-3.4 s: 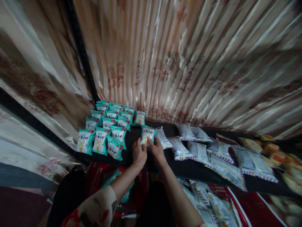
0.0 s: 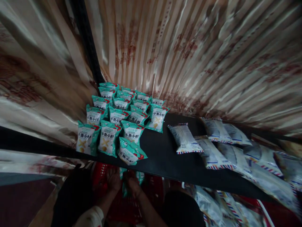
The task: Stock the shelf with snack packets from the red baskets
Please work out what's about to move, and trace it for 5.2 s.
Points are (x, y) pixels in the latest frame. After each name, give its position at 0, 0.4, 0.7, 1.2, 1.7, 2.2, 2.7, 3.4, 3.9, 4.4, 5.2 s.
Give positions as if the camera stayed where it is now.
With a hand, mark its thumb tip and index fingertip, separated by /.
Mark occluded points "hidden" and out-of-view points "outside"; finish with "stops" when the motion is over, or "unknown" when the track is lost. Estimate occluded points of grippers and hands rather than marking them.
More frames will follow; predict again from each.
teal and white snack packet: (126, 175) (128, 174) (130, 182) (143, 213) (164, 223) (183, 194) (164, 135) (158, 124) (158, 124) (158, 126) (157, 127)
left hand: (117, 177)/(119, 168) (125, 181)/(122, 169) (126, 196)/(123, 177) outside/(135, 198) outside (178, 210)/(168, 191) (164, 158)/(159, 140) (157, 145)/(155, 132) (157, 146)/(156, 133) (158, 155)/(158, 141) (134, 194)/(140, 187)

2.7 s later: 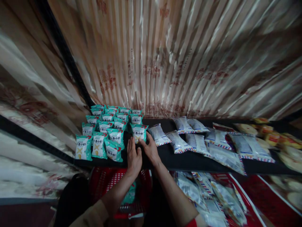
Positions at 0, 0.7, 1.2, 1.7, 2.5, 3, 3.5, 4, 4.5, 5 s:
teal and white snack packet: (139, 134) (136, 128) stops
teal and white snack packet: hidden hidden hidden hidden (130, 176) (130, 176) (130, 176) (125, 180) (125, 186) (135, 180)
left hand: (138, 149)/(135, 138) (135, 142)/(133, 134) (135, 143)/(134, 134) (136, 149)/(135, 139) (126, 191)/(131, 186) unknown
right hand: (140, 139)/(143, 131) (137, 132)/(139, 126) (137, 133)/(139, 127) (137, 138)/(143, 131) (130, 178)/(131, 175) unknown

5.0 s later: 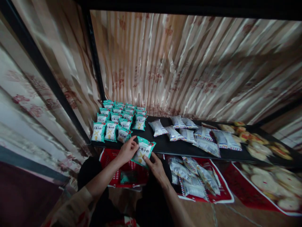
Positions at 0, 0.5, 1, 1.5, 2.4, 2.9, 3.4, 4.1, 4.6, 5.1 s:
teal and white snack packet: (143, 152) (148, 136) (143, 125) (140, 125) (139, 124) (139, 124) (139, 125) (139, 124) (137, 126) (137, 126)
left hand: (137, 146)/(136, 137) (144, 147)/(144, 138) (142, 141)/(141, 131) (140, 140)/(138, 131) (139, 142)/(137, 130) (139, 142)/(138, 130) (138, 142)/(137, 130) (140, 142)/(141, 132) (127, 169)/(134, 164) (121, 147)/(121, 139)
right hand: (145, 156)/(144, 151) (147, 144)/(148, 140) (143, 131)/(146, 126) (140, 131)/(143, 126) (144, 126)/(146, 123) unknown

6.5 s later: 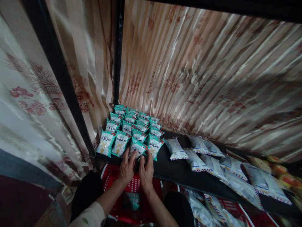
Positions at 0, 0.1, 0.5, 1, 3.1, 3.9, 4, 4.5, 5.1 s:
teal and white snack packet: (131, 201) (131, 201) (131, 201) (131, 201) (129, 193) (145, 192) (147, 191) (156, 184) (156, 161)
left hand: (133, 160)/(136, 152) (134, 161)/(136, 152) (133, 161)/(136, 153) (133, 162)/(137, 153) (129, 187)/(127, 188) (137, 183)/(133, 196) (139, 183)/(136, 195) (144, 183)/(148, 190) (140, 179)/(138, 174)
right hand: (143, 157)/(147, 150) (148, 158)/(152, 149) (142, 134)/(140, 130) (145, 134)/(142, 130) (137, 188)/(135, 189) (156, 194)/(154, 180) (160, 192)/(159, 178) (163, 197)/(160, 183) (160, 168)/(159, 161)

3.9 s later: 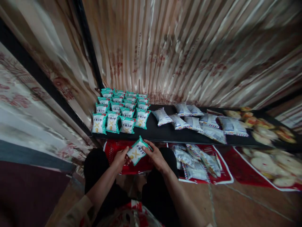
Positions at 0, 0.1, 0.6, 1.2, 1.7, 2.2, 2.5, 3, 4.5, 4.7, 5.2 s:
teal and white snack packet: (138, 151) (140, 150) (147, 143) (146, 127) (145, 126) (143, 124) (143, 125) (142, 125) (139, 124) stops
left hand: (130, 145)/(129, 154) (132, 145)/(131, 153) (137, 144)/(140, 148) (133, 143)/(131, 140) (132, 136)/(127, 129) (133, 136)/(129, 130) (133, 137)/(133, 131) (128, 135)/(131, 128) (126, 141)/(125, 131) (124, 141)/(124, 131) (123, 142)/(125, 135)
right hand: (143, 147)/(144, 141) (146, 145)/(148, 139) (148, 147)/(147, 141) (147, 131)/(147, 127) (145, 129)/(146, 124) (143, 128)/(144, 126) (143, 128)/(144, 126) (143, 129)/(144, 126) (140, 129)/(142, 128) stops

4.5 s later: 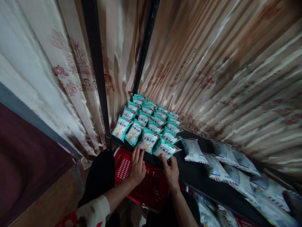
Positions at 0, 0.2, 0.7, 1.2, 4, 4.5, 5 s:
left hand: (142, 161)/(145, 150) (141, 160)/(144, 150) (139, 162)/(144, 154) (141, 166)/(146, 161) (154, 166)/(163, 164) (153, 166)/(162, 163) (151, 164)/(161, 163)
right hand: (164, 156)/(165, 155) (163, 156)/(164, 155) (163, 156)/(163, 153) (166, 159)/(169, 153) (183, 132)/(174, 131) unknown

